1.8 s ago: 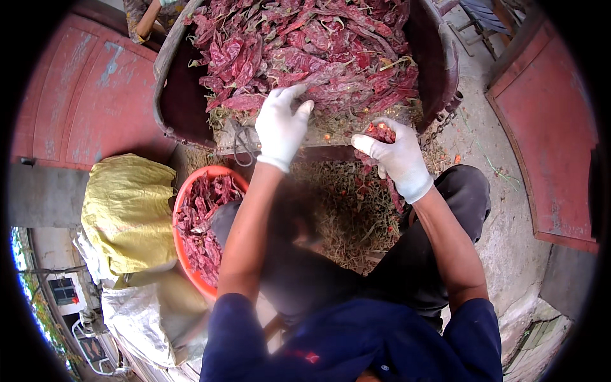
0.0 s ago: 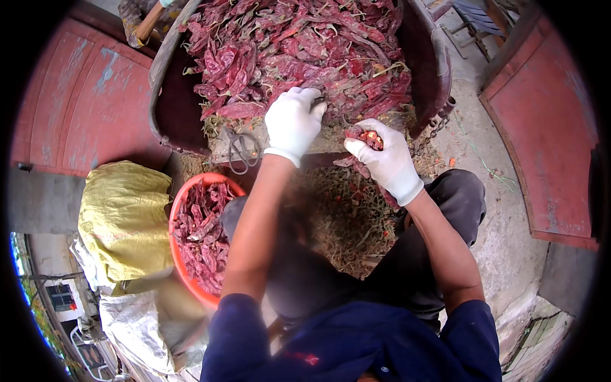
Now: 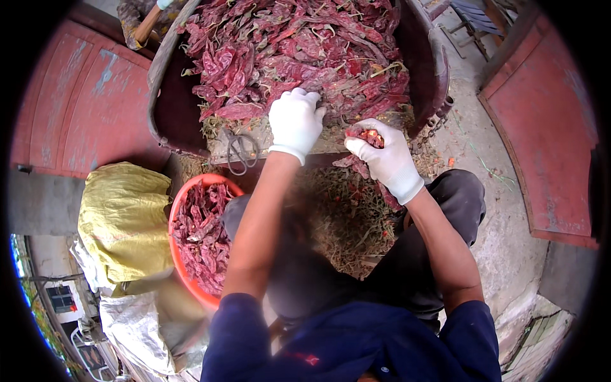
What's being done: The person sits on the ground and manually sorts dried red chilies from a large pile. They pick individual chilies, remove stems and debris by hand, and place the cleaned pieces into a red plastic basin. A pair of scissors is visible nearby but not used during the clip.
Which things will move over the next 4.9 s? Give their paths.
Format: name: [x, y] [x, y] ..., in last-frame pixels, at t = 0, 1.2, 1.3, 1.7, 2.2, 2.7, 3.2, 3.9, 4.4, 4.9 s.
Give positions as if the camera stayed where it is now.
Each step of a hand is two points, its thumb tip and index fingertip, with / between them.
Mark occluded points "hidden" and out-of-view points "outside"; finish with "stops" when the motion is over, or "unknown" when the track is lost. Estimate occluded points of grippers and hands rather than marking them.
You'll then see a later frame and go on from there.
bunch of dried red chilies: [367, 149] [347, 152] [345, 152] [337, 158] [353, 173] [358, 152] [359, 161] [360, 163] [356, 179] [347, 187]
wide dried red chili: hidden [251, 107] [240, 108] [292, 128] [296, 138] [311, 137] [330, 162] [348, 187] [362, 202] [361, 209]
left hand: [318, 105]/[315, 99] [244, 106]/[246, 105] [236, 110]/[238, 110] [272, 130]/[274, 125] [349, 186]/[347, 172] [359, 203]/[366, 184] [310, 144]/[307, 130] [331, 157]/[327, 137] [336, 166]/[336, 162] [321, 139]/[324, 149]
right hand: [350, 143]/[351, 134] [331, 143]/[333, 135] [330, 142]/[330, 136] [326, 135]/[320, 132] [345, 132]/[329, 147] [347, 143]/[340, 135] [340, 157]/[336, 144] [343, 147]/[335, 147] [337, 179]/[330, 175] [329, 188]/[333, 183]

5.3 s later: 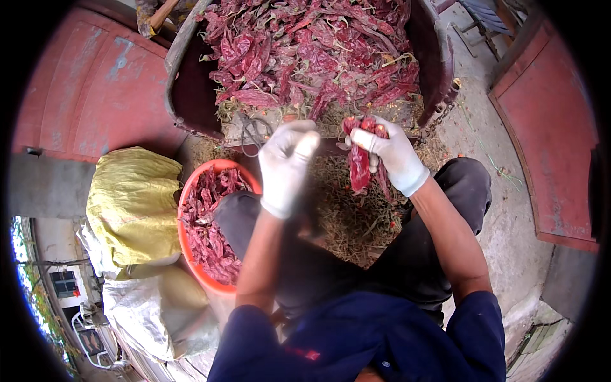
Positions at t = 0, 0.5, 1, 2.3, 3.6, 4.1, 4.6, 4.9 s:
bunch of dried red chilies: [364, 148] [354, 152] [264, 157] hidden hidden hidden hidden hidden
bunch of dried red chilies: hidden hidden hidden hidden [344, 142] [351, 141] [356, 141] [379, 151]
left hand: [323, 139]/[316, 132] [368, 156]/[338, 120] [269, 144]/[237, 122] [292, 90]/[284, 88] [340, 128]/[339, 130] [333, 107]/[340, 119] [334, 104]/[330, 92] [330, 98]/[326, 92]
right hand: [356, 134]/[350, 132] [370, 119]/[354, 114] [366, 136]/[341, 139] [338, 131]/[330, 133] [334, 150]/[335, 157] [349, 145]/[354, 139] [347, 150]/[336, 147] [357, 128]/[349, 125]

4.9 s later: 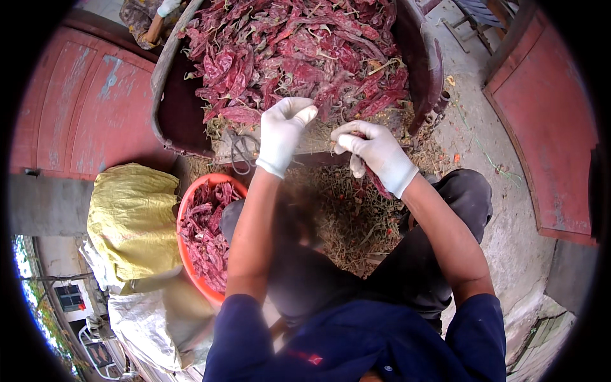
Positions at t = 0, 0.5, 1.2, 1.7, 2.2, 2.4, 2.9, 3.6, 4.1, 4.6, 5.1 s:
bunch of dried red chilies: [368, 164] [367, 159] [349, 153] [355, 156] [362, 159] [365, 165] [367, 161] [369, 156] [371, 155] [371, 168] [354, 144]
slender dried red chili: hidden hidden hidden hidden hidden hidden [291, 78] [343, 123] [354, 142] [326, 129] [349, 140]
left hand: [315, 111]/[311, 105] [333, 149]/[332, 139] [330, 145]/[327, 134] [330, 147]/[327, 142] [300, 111]/[301, 105] [326, 103]/[313, 92] [271, 88]/[277, 89] [329, 150]/[329, 141] [332, 152]/[332, 128] [308, 129]/[307, 127] [332, 113]/[330, 110]
right hand: [343, 142]/[335, 139] [349, 116]/[343, 113] [332, 153]/[332, 146] [336, 152]/[339, 146] [356, 120]/[339, 127] [346, 128]/[344, 141] [342, 129]/[344, 136] [358, 109]/[348, 109] [357, 115]/[355, 121] [345, 137]/[349, 146] [338, 157]/[355, 145]

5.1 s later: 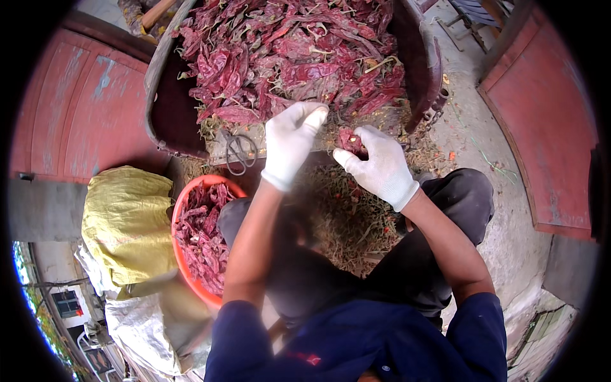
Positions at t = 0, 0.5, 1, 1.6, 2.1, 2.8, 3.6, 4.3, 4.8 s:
bunch of dried red chilies: [352, 143] [372, 146] [368, 138] [356, 156] [372, 140] [371, 128] [366, 164] [361, 168] [351, 179]
left hand: [329, 112]/[327, 108] [342, 93]/[333, 91] [350, 122]/[351, 126] [357, 95]/[351, 84] [328, 93]/[327, 92] [342, 132]/[338, 117] [353, 144]/[352, 139] [346, 126]/[347, 126] [338, 108]/[335, 120]
right hand: [337, 156]/[353, 144] [356, 139]/[357, 139] [353, 121]/[348, 120] [342, 155]/[344, 155] [363, 116]/[357, 115] [353, 125]/[356, 116] [350, 157]/[349, 157] [347, 148]/[348, 160] [341, 184]/[342, 179]

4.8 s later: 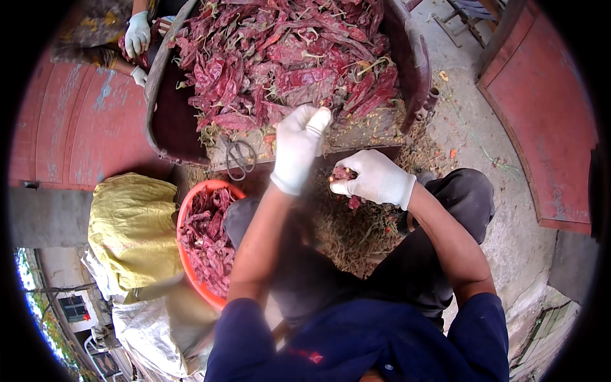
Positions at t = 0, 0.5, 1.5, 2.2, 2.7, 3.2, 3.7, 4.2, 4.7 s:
bunch of dried red chilies: [346, 181] [356, 163] [353, 165] [381, 128] [376, 133] [358, 150] [356, 164] [365, 166] [355, 185]
left hand: [329, 112]/[327, 124] [342, 98]/[335, 95] [344, 111]/[340, 100] [337, 114]/[329, 107] [350, 155]/[347, 150] [333, 147]/[331, 133] [332, 148]/[332, 140] [339, 150]/[337, 138] [288, 104]/[299, 109]
right hand: [335, 187]/[337, 182] [335, 159]/[339, 161] [340, 164]/[335, 158] [365, 111]/[365, 104] [358, 117]/[356, 111] [347, 139]/[347, 133] [340, 162]/[340, 159] [348, 162]/[345, 155] [332, 184]/[330, 179]

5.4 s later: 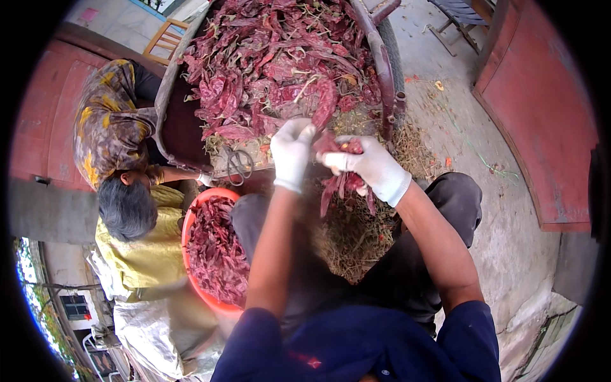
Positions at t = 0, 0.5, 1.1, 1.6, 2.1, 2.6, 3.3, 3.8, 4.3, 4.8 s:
bunch of dried red chilies: [342, 167] [353, 157] [347, 160] [331, 177] [341, 177] [341, 168] [260, 166] hidden hidden hidden
long dried red chili: [325, 107] [339, 165] [330, 187] [324, 213] [335, 219] [344, 204] hidden hidden hidden hidden
left hand: [313, 126]/[314, 124] [331, 178]/[334, 171] [313, 167]/[307, 151] [303, 151]/[313, 154] [251, 148]/[258, 149] [353, 176]/[316, 142] [269, 167]/[229, 152] [197, 238]/[179, 234] [240, 162]/[239, 153] [308, 119]/[299, 109]
right hand: [328, 156]/[328, 156] [337, 137]/[337, 136] [327, 150]/[331, 141] [318, 172]/[315, 170] [330, 165]/[324, 157] [335, 135]/[327, 136] [295, 165]/[285, 153] [296, 167]/[284, 167] [293, 208]/[286, 209] [304, 182]/[298, 189]

